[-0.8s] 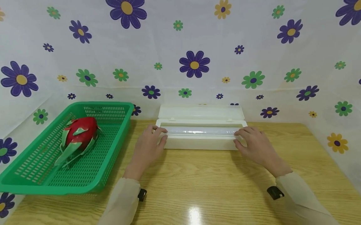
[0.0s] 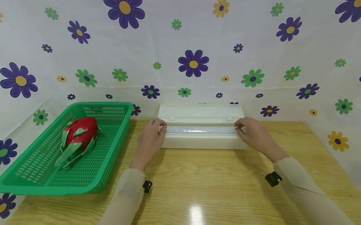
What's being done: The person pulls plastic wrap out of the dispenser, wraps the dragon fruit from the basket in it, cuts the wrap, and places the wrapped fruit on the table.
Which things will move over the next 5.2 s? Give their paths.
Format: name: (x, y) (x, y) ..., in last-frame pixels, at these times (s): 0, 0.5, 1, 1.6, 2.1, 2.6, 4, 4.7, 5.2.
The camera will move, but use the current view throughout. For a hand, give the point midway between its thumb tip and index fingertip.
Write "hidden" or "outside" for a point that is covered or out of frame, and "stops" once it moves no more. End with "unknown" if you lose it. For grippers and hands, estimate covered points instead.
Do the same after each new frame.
clear plastic wrap sheet: (200, 130) (201, 128) (202, 127) (203, 127) (203, 126) (203, 125) (203, 120) stops
left hand: (162, 125) (163, 123) (166, 122) (164, 122) (162, 120) (161, 118) (159, 112) stops
right hand: (227, 128) (227, 124) (227, 123) (231, 122) (231, 121) (232, 118) (235, 112) (237, 111) (240, 111)

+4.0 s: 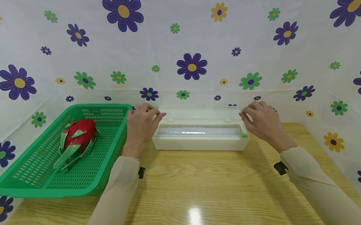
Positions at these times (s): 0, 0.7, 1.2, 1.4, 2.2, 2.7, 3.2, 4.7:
clear plastic wrap sheet: (201, 122) (201, 123) (202, 125) (202, 124) (203, 118) (203, 116) stops
left hand: (158, 114) (156, 112) (155, 114) (155, 114) (155, 107) (156, 104) (155, 104) (153, 99)
right hand: (233, 114) (235, 113) (238, 114) (238, 113) (238, 105) (239, 103) (239, 102) (240, 97)

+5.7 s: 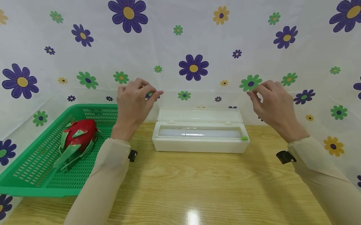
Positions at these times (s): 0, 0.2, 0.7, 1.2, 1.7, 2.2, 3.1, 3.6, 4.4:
clear plastic wrap sheet: (202, 112) (203, 112) (203, 111) (202, 110) (203, 109) (203, 108) (203, 106) (203, 105) (203, 102)
left hand: (155, 94) (154, 93) (154, 91) (153, 89) (152, 88) (152, 85) (151, 82) (151, 78) (151, 73)
right hand: (242, 95) (242, 94) (242, 92) (243, 90) (244, 89) (245, 87) (245, 83) (245, 81) (248, 76)

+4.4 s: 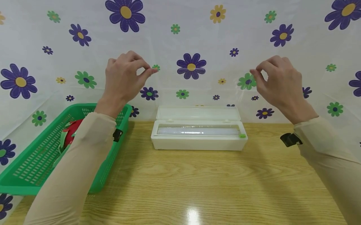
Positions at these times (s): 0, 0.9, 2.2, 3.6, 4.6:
clear plastic wrap sheet: (201, 101) (201, 97) (202, 95) (200, 90) (200, 87)
left hand: (149, 72) (150, 66) (149, 60) (147, 53) (145, 47)
right hand: (245, 74) (245, 67) (245, 65) (245, 56) (246, 48)

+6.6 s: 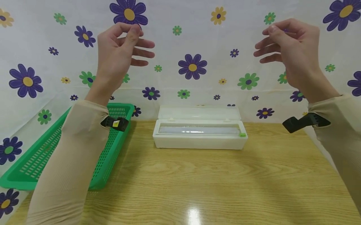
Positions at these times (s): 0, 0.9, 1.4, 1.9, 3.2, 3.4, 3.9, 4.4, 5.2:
clear plastic wrap sheet: (202, 81) (203, 92) (203, 99) (202, 111) (202, 152) (201, 162) (201, 166) (201, 153) (201, 161)
left hand: (139, 38) (137, 66) (136, 76) (140, 84) (153, 144) (156, 154) (164, 174) (156, 145) (159, 168)
right hand: (255, 36) (265, 65) (258, 73) (248, 90) (235, 151) (234, 157) (233, 162) (239, 148) (238, 172)

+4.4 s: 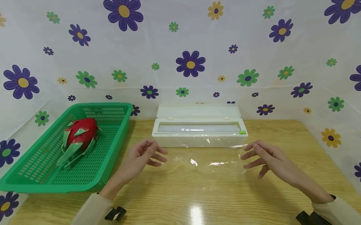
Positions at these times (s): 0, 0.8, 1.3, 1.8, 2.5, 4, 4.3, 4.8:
clear plastic wrap sheet: (200, 152) (201, 160) (201, 169) (201, 172) (202, 174) stops
left hand: (155, 145) (158, 168) (160, 191) (163, 199) (158, 206) (153, 204) (156, 198) (152, 197)
right hand: (239, 146) (238, 170) (235, 191) (231, 193) (231, 202) (233, 205) (233, 204) (239, 209)

